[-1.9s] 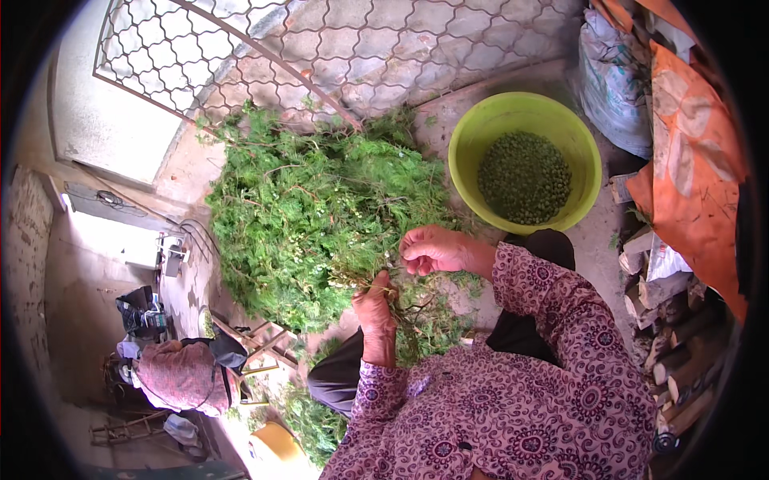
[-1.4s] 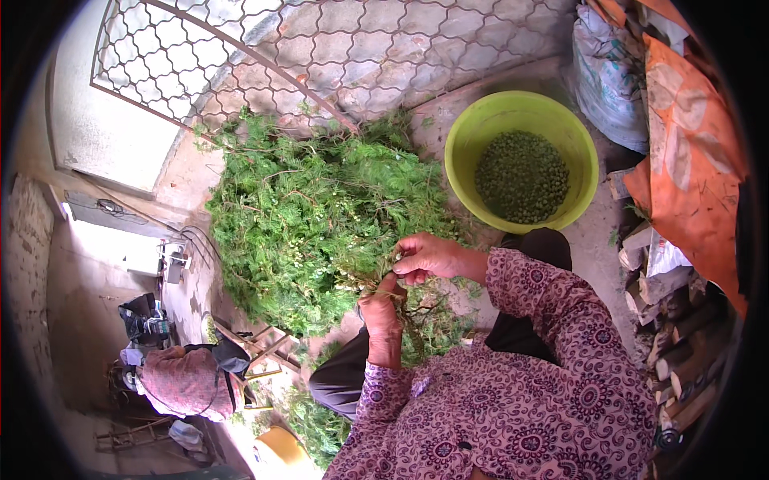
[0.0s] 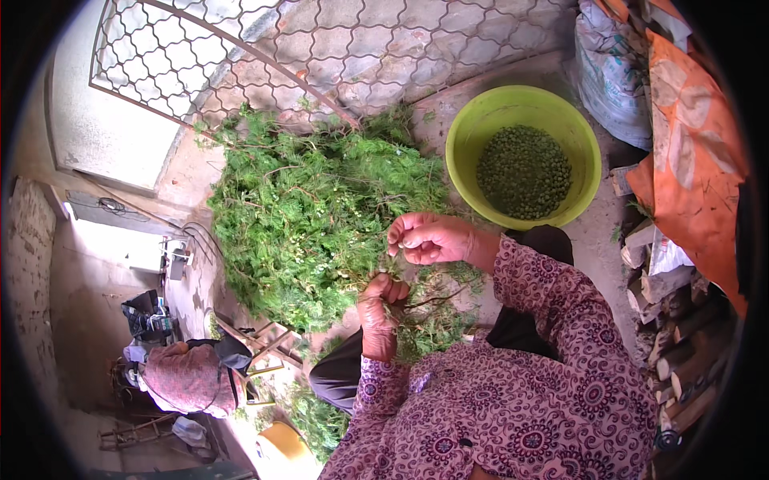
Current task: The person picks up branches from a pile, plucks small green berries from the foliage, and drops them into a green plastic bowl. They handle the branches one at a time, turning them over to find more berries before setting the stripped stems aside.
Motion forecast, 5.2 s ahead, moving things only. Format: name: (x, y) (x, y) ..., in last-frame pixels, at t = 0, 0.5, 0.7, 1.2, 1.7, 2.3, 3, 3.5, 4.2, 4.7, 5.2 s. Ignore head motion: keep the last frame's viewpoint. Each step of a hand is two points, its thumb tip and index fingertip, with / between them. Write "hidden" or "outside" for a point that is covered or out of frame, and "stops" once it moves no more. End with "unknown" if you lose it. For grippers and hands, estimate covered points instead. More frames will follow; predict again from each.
thin cypress branch with berries: (392, 295) (387, 289) (386, 290) (391, 287) (398, 280) (398, 282) (398, 279) (396, 281) (392, 281) (401, 282) (395, 279)
left hand: (382, 274)/(382, 288) (397, 276)/(392, 274) (398, 280)/(395, 277) (401, 271)/(400, 264) (405, 268)/(400, 272) (398, 270)/(401, 265) (398, 266)/(401, 266) (398, 269)/(399, 271) (391, 267)/(389, 274) (405, 271)/(400, 275) (393, 266)/(392, 272)
right hand: (404, 238)/(400, 244) (400, 274)/(404, 273) (402, 264)/(403, 268) (474, 157)/(470, 136) (402, 276)/(409, 263) (406, 252)/(409, 256) (404, 260)/(405, 262) (405, 268)/(403, 266) (407, 252)/(404, 250) (412, 238)/(413, 239) (410, 259)/(406, 258)

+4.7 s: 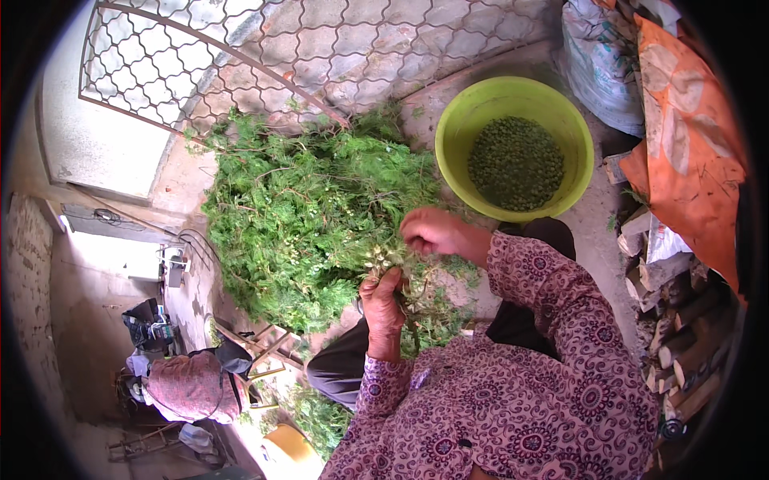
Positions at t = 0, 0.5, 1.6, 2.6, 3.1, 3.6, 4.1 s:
left hand: (396, 270)/(390, 274) (383, 265)/(383, 271) (386, 266)/(386, 266) (400, 263)/(398, 267) (405, 260)/(404, 264) (395, 262)/(396, 265) (393, 262)/(395, 266)
right hand: (401, 236)/(403, 237) (400, 258)/(396, 256) (397, 267)/(396, 255) (452, 163)/(451, 151) (405, 242)/(411, 238) (413, 190)/(413, 191) (398, 255)/(399, 246)

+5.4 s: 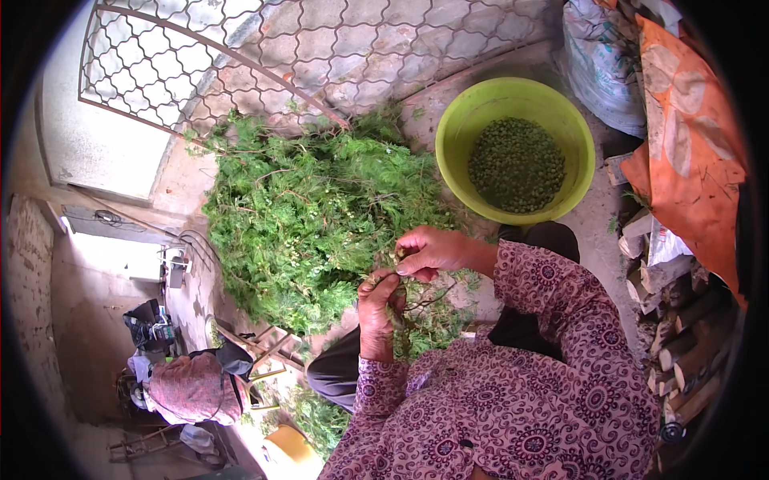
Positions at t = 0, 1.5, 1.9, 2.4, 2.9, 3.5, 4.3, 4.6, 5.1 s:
thin cypress branch with berries: (393, 298) (378, 301) (392, 297) (397, 293) (318, 337) hidden hidden hidden hidden
left hand: (393, 276)/(394, 273) (343, 277)/(354, 271) (383, 267)/(383, 264) (383, 268)/(383, 268) (281, 319)/(290, 312) (313, 403)/(297, 396) (337, 281)/(326, 265) (355, 284)/(350, 265) (357, 288)/(352, 270)
right hand: (401, 269)/(404, 267) (484, 126)/(484, 110) (416, 208)/(413, 200) (414, 191)/(418, 196) (457, 157)/(463, 140) (453, 202)/(458, 191) (477, 295)/(483, 291) (470, 269)/(476, 266) (456, 261)/(463, 260)

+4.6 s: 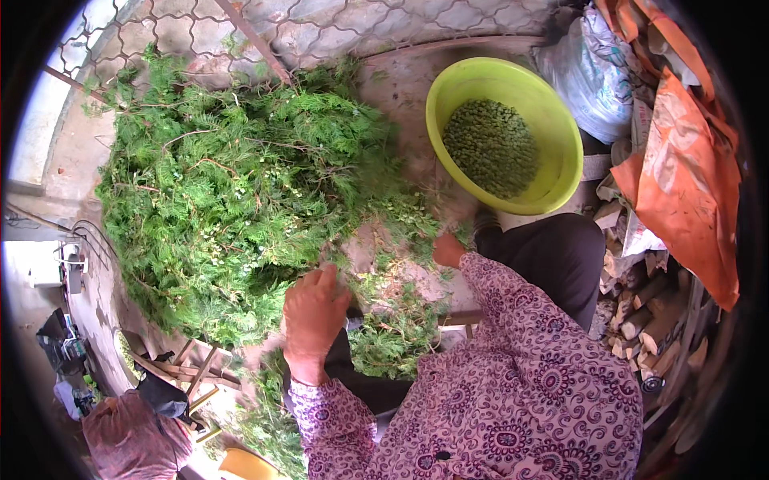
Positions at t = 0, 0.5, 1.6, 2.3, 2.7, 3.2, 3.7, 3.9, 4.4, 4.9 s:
leafy cypress branch with thick brown stem: (415, 224) (400, 218) (348, 265) (256, 265) (270, 261) (325, 239) (249, 289) (247, 302) (284, 297) (296, 297)
left hand: (344, 295)/(333, 269) (345, 300)/(334, 274) (361, 284)/(357, 259) (224, 276)/(229, 261) (220, 273)/(235, 256) (334, 286)/(282, 239) (257, 299)/(255, 279) (253, 309)/(249, 287) (303, 295)/(293, 278) (320, 295)/(315, 279)
right hand: (434, 256)/(438, 251) (416, 246)/(423, 244) (343, 276)/(344, 280) (369, 226)/(364, 208) (359, 235)/(345, 227) (328, 259)/(330, 254) (390, 266)/(390, 259) (399, 294)/(398, 286) (350, 277)/(370, 276) (310, 292)/(329, 296)

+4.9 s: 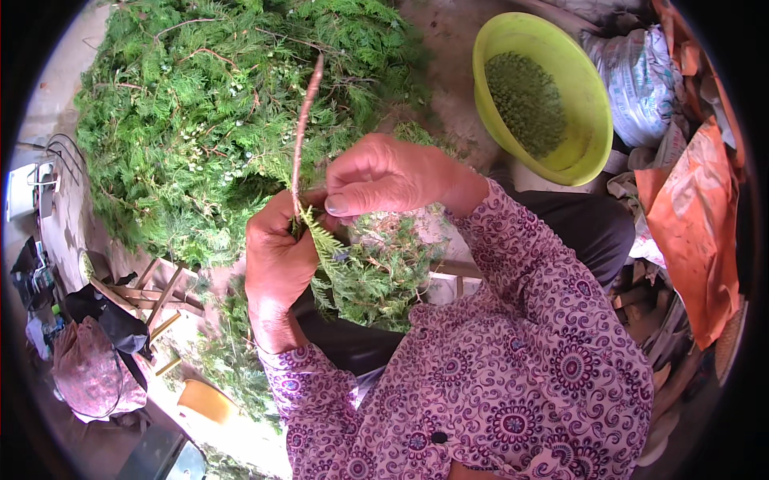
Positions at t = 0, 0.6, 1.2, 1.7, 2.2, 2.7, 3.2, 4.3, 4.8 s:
leafy cypress branch with thick brown stem: (300, 216) (246, 248) (256, 258) (266, 271) (276, 255) (288, 233) (289, 223) (280, 186) (322, 141)
left hand: (333, 217)/(330, 195) (293, 223)/(283, 212) (301, 232)/(290, 223) (311, 243)/(296, 234) (312, 233)/(307, 222) (323, 214)/(315, 208) (322, 205)/(318, 198) (314, 165)/(310, 151) (361, 127)/(362, 117)
right hand: (331, 210)/(349, 219) (416, 210)/(420, 205) (396, 219)/(395, 215) (387, 232)/(389, 231) (422, 216)/(421, 218) (418, 204)/(413, 184) (448, 219)/(446, 218) (546, 90)/(549, 80) (414, 148)/(391, 115)

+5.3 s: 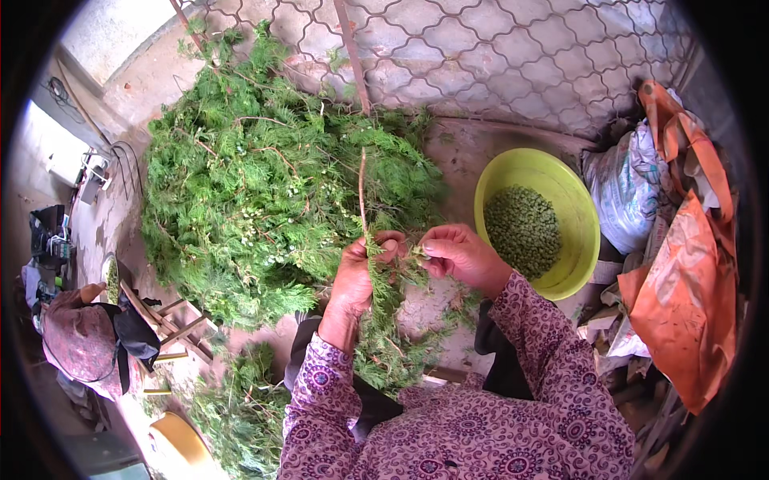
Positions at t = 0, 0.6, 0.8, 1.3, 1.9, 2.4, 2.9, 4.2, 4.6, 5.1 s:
leafy cypress branch with thick brown stem: (373, 250) (380, 254) (378, 254) (371, 251) (377, 256) (387, 261) (378, 255) (371, 242) (398, 225) (378, 229)
left hand: (396, 243)/(400, 236) (406, 257)/(405, 252) (404, 254)/(403, 250) (398, 246)/(397, 247) (399, 258)/(398, 247) (411, 266)/(411, 260) (400, 249)/(400, 244) (387, 235)/(383, 225) (377, 232)/(376, 223) (391, 233)/(393, 229)
right hand: (427, 244)/(423, 251) (425, 246)/(421, 249) (426, 251)/(422, 253) (437, 238)/(429, 244) (435, 244)/(429, 246) (417, 260)/(414, 258) (524, 187)/(526, 181) (405, 273)/(403, 255) (429, 243)/(423, 240) (397, 269)/(410, 268)

